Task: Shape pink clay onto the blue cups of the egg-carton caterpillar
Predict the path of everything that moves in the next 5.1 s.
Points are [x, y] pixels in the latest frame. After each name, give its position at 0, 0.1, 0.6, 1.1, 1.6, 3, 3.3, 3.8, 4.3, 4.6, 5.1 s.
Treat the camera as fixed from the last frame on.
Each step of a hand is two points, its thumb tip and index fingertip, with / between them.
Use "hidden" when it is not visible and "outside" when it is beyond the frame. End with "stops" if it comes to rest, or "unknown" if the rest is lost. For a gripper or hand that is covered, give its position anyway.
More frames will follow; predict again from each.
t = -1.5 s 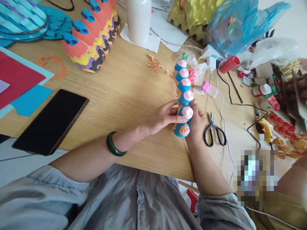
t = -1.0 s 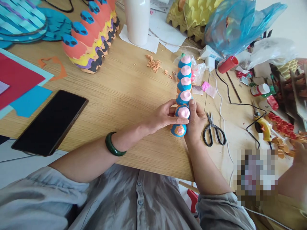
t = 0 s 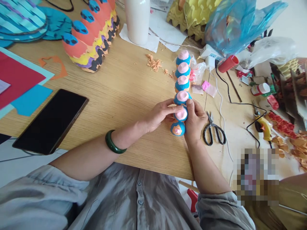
blue and pink egg-carton caterpillar: [182, 92] [182, 91] [181, 94] [184, 92] [181, 89] [183, 100] [180, 100] [182, 96] [185, 93] [183, 96] [181, 95]
left hand: [187, 107]/[183, 106] [187, 106]/[185, 105] [190, 115]/[185, 106] [182, 118]/[187, 106] [180, 91]/[179, 100] [180, 97]/[178, 96] [178, 97]/[176, 97] [182, 105]/[181, 97] [186, 108]/[178, 83] [183, 96]/[176, 85] [185, 98]/[183, 98]
right hand: [187, 97]/[183, 104] [189, 96]/[183, 105] [191, 94]/[183, 107] [191, 96]/[184, 104] [188, 97]/[180, 109] [182, 103]/[177, 110] [180, 103]/[174, 110] [185, 102]/[180, 110] [188, 100]/[181, 112] [191, 98]/[184, 110] [187, 100]/[185, 115]

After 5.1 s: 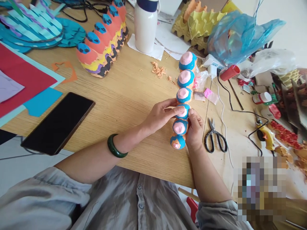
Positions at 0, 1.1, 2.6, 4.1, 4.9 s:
blue and pink egg-carton caterpillar: [184, 103] [180, 103] [183, 104] [177, 105] [181, 103]
left hand: [188, 106]/[185, 105] [187, 109]/[182, 106] [187, 110]/[184, 109] [188, 118]/[178, 103] [184, 99]/[183, 100]
right hand: [190, 107]/[187, 121] [185, 109]/[178, 119] [189, 108]/[185, 116] [183, 106]/[181, 115] [188, 106]/[187, 118]

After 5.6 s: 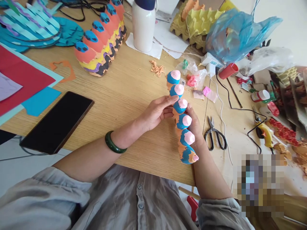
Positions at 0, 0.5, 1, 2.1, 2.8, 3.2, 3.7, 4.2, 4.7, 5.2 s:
left hand: [182, 96]/[177, 102] [187, 107]/[182, 99] [185, 108]/[184, 95] [187, 106]/[182, 96] [179, 101]/[172, 105] [189, 109]/[180, 98] [189, 112]/[179, 102] [186, 105]/[181, 102] [183, 101]/[181, 101] [185, 103]/[180, 100]
right hand: [189, 100]/[181, 111] [188, 101]/[183, 109] [187, 104]/[184, 108] [186, 105]/[183, 109] [179, 107]/[178, 111] [185, 103]/[182, 111] [187, 102]/[186, 111] [189, 104]/[187, 113] [188, 105]/[186, 113] [185, 104]/[182, 111]

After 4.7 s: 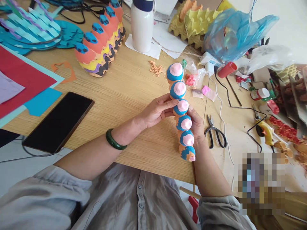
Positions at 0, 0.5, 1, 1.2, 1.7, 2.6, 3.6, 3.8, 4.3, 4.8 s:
blue and pink egg-carton caterpillar: [182, 115] [178, 113] [176, 114] [175, 114] [179, 113] [177, 114] [178, 113] [177, 113] [177, 116] [180, 123]
left hand: [181, 99]/[179, 99] [183, 101]/[178, 99] [177, 99]/[170, 104] [180, 102]/[172, 103] [186, 109]/[177, 97] [179, 95]/[175, 101] [180, 102]/[176, 100] [181, 102]/[176, 101] [174, 90]/[171, 98] [184, 106]/[176, 98]
right hand: [186, 103]/[185, 112] [183, 103]/[181, 109] [177, 105]/[177, 109] [176, 104]/[176, 109] [185, 102]/[182, 109] [180, 105]/[178, 111] [181, 104]/[178, 110] [180, 104]/[178, 109] [183, 101]/[176, 105] [182, 101]/[179, 109]

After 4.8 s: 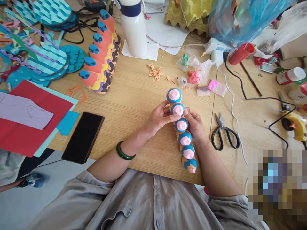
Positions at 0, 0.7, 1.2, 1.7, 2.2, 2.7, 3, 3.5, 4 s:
blue and pink egg-carton caterpillar: [182, 132] [180, 135] [186, 132] [184, 134] [178, 136] [180, 134] [179, 134] [179, 133] [183, 141]
left hand: [183, 115]/[177, 104] [180, 110]/[179, 106] [180, 112]/[178, 107] [179, 109]/[178, 109] [176, 110]/[172, 115] [183, 114]/[178, 107] [179, 110]/[177, 107] [179, 106]/[176, 106] [176, 104]/[175, 102]
right hand: [182, 109]/[181, 115] [180, 113]/[181, 116] [185, 107]/[184, 116] [184, 110]/[184, 117] [175, 117]/[177, 119] [181, 111]/[181, 116] [180, 112]/[181, 116] [182, 110]/[180, 113] [183, 106]/[180, 114]

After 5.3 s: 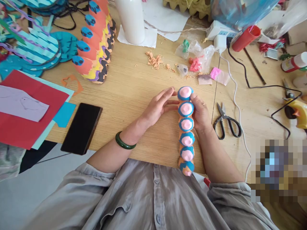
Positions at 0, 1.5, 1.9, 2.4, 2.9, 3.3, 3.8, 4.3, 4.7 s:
blue and pink egg-carton caterpillar: [187, 132] [174, 87] [175, 90] [179, 92] stops
left hand: [175, 89]/[176, 90] [176, 90]/[176, 88] [176, 97]/[176, 91] [180, 95]/[180, 88] [180, 96]/[178, 90] [181, 97]/[177, 92] [183, 99]/[178, 94] [183, 102]/[178, 95] [183, 102]/[180, 96]
right hand: [191, 91]/[188, 98] [179, 102]/[179, 100] [178, 102]/[178, 104] [187, 96]/[184, 103] [187, 96]/[184, 103] [189, 97]/[185, 104] [191, 94]/[182, 101] [189, 97]/[186, 106] [188, 95]/[184, 104]

